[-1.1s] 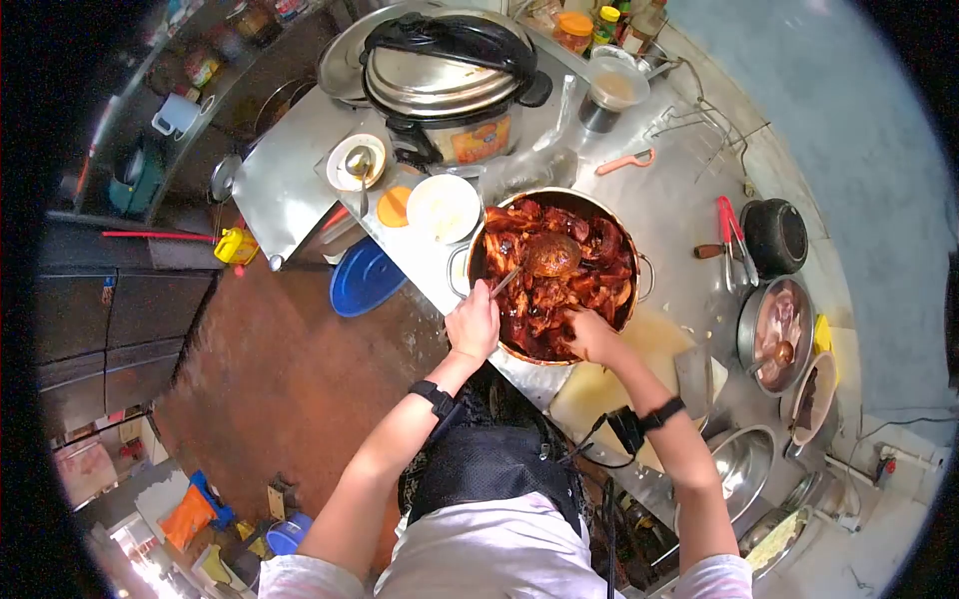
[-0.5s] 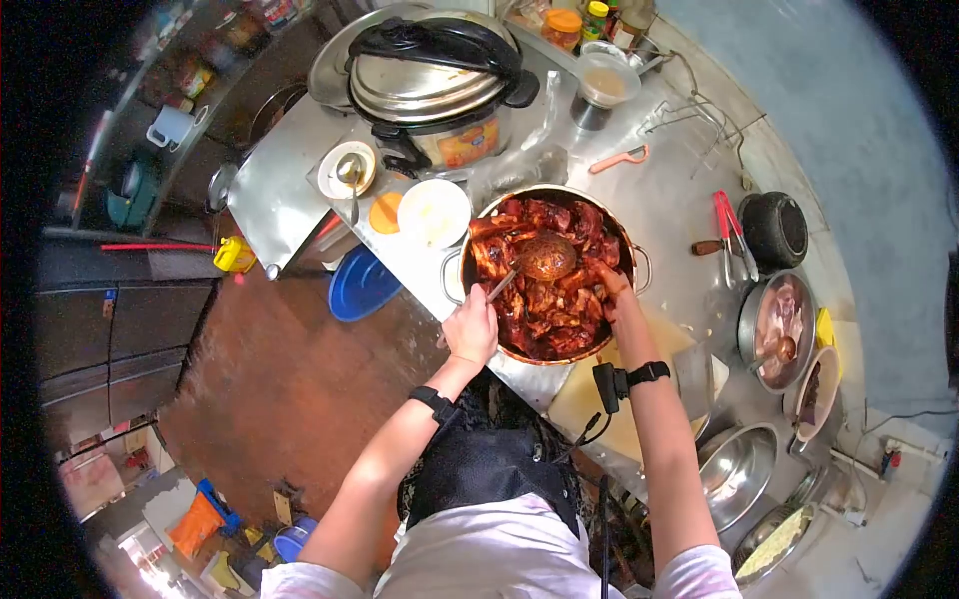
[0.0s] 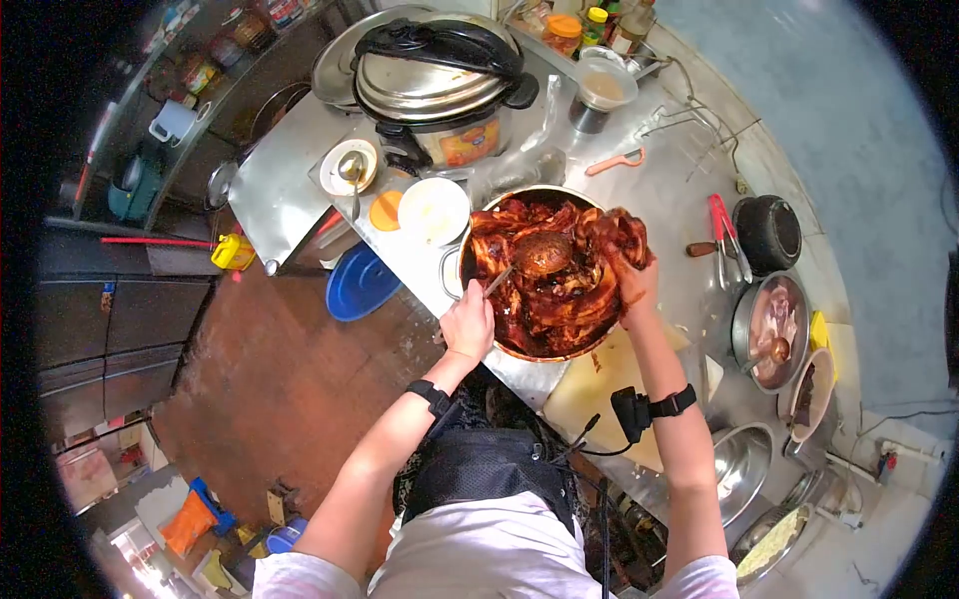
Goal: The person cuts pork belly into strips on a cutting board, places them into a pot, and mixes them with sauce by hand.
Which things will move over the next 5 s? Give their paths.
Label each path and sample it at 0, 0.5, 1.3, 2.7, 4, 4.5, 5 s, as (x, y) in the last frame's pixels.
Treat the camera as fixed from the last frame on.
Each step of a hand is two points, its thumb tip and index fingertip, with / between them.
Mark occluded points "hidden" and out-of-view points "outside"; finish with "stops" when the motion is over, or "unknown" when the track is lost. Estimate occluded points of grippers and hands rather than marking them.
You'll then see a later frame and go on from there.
right hand: (604, 243)/(604, 232) (554, 315)/(570, 281) (559, 251)/(563, 216) (556, 338)/(543, 286) (592, 259)/(604, 239) (561, 259)/(561, 228) (543, 286)/(540, 268)

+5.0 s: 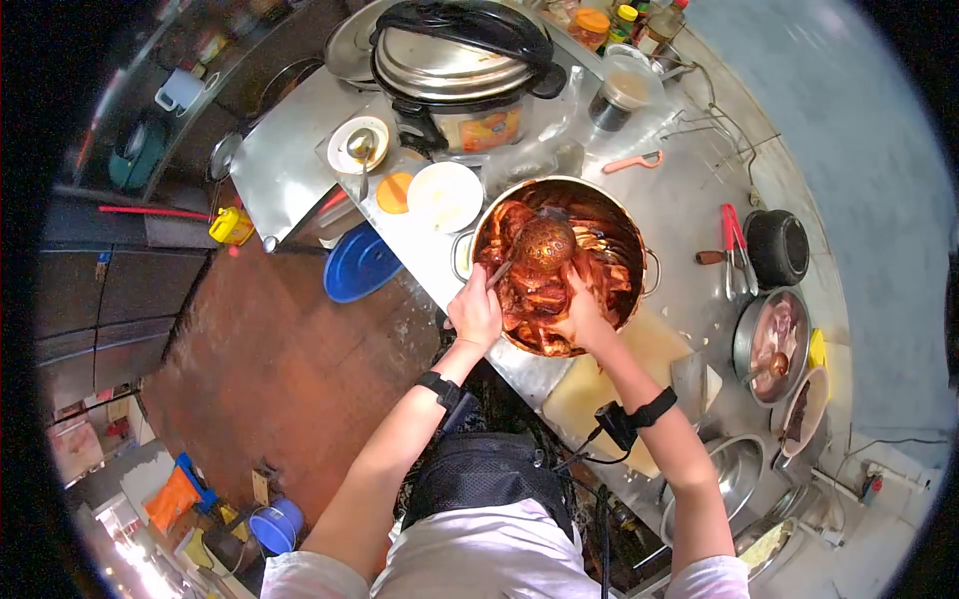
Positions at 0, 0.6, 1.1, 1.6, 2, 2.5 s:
right hand: (553, 282)/(549, 263) (550, 329)/(555, 287) (545, 340)/(527, 324) (566, 321)/(544, 307) (566, 240)/(574, 202) (526, 245)/(514, 231)

